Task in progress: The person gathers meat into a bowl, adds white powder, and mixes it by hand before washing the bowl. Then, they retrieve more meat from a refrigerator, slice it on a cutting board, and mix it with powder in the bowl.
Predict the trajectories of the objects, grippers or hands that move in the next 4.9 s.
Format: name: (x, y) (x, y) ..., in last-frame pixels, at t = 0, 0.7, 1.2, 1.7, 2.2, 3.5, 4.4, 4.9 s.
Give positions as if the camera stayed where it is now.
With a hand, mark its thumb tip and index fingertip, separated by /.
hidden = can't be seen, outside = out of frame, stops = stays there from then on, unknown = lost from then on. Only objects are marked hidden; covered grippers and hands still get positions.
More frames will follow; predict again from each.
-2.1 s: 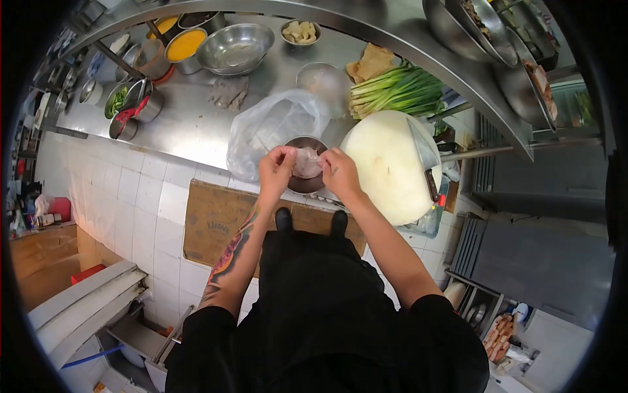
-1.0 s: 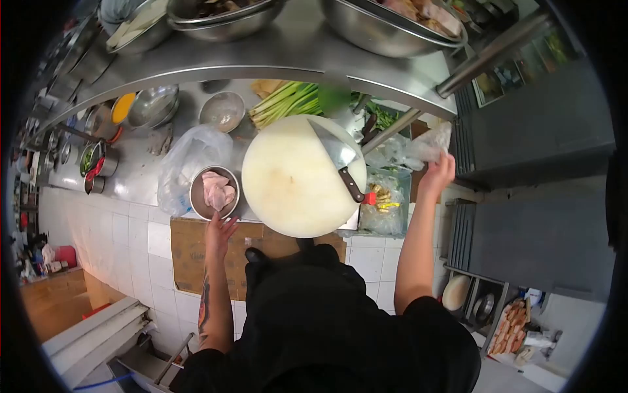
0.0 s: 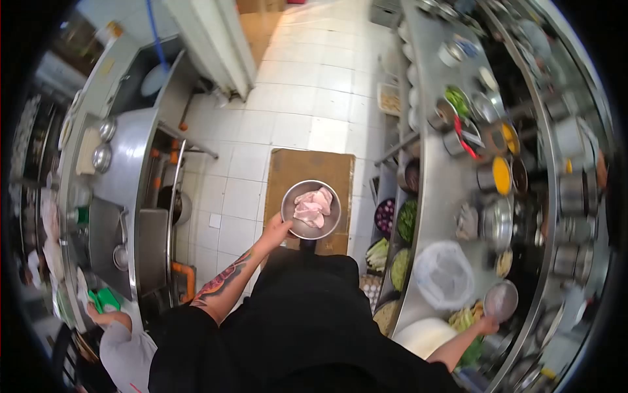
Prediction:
steel mixing bowl: (311, 209) (212, 182) (240, 81) (295, 13) outside outside outside outside
steel bowl with white residue: (500, 301) (136, 164) hidden hidden hidden hidden hidden hidden
raw pink meat pieces: (313, 206) (266, 121) (244, 80) (297, 13) outside outside outside outside
left hand: (292, 222)/(296, 214) (215, 184)/(219, 182) (237, 96)/(240, 96) (289, 23)/(289, 25) outside outside outside outside
right hand: (494, 309)/(494, 314) (145, 159)/(149, 157) (280, 35)/(277, 37) (390, 23)/(395, 24) (407, 26)/(415, 33) outside outside outside

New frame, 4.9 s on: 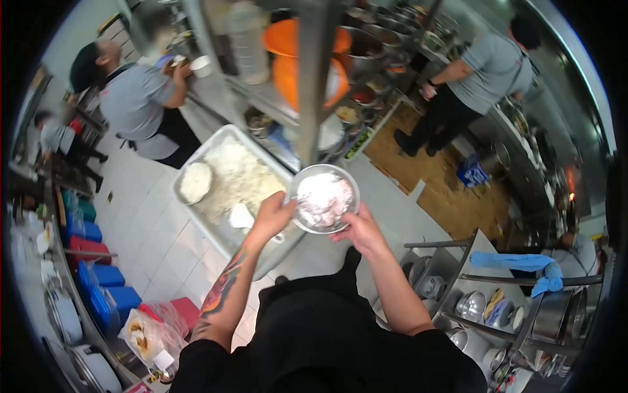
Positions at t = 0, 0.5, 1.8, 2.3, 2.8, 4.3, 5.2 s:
steel mixing bowl: (324, 198) (132, 202) (149, 211) (339, 271) (356, 354) (343, 373) (279, 297)
translucent squeeze bottle: (249, 44) (237, 31) (246, 47) stops
raw pink meat pieces: (325, 198) (133, 203) (151, 210) (341, 286) (359, 362) (346, 377) (280, 305)
left hand: (292, 198)/(285, 199) (113, 219)/(116, 226) (129, 225)/(134, 221) (327, 279)/(352, 267) (346, 362)/(368, 362) (333, 379)/(355, 379) (269, 307)/(286, 289)
right hand: (340, 207)/(341, 193) (224, 55)/(245, 32) (239, 69)/(267, 48) (332, 296)/(358, 274) (348, 367)/(371, 356) (330, 386)/(355, 378) (280, 318)/(299, 294)

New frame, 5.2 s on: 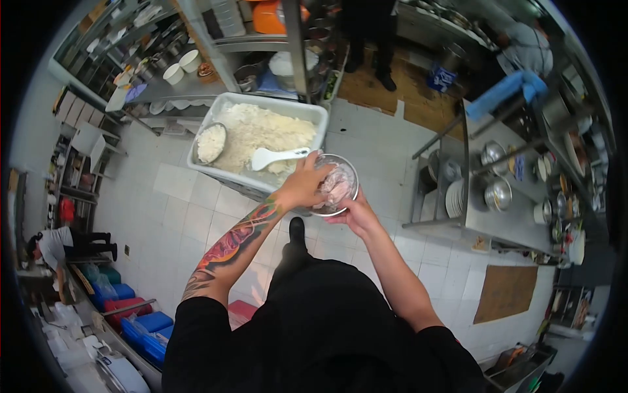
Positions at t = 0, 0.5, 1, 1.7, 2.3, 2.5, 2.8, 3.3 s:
steel mixing bowl: (330, 185) (276, 141) (369, 133) (364, 147) (418, 183) (433, 209) (481, 259) (522, 306)
raw pink meat pieces: (335, 186) (285, 138) (379, 129) (369, 147) (421, 188) (432, 209) (484, 262) (521, 310)
left hand: (325, 195)/(333, 166) (288, 149)/(288, 127) (370, 138)/(374, 112) (371, 157)/(370, 138) (411, 187)/(421, 170) (439, 219)/(435, 200) (477, 265)/(487, 267) (517, 313)/(526, 307)
right hand: (340, 203)/(346, 177) (291, 150)/(298, 129) (378, 148)/(387, 130) (379, 163)/(383, 137) (423, 203)/(432, 181) (435, 229)/(449, 212) (478, 274)/(487, 266) (517, 315)/(521, 313)

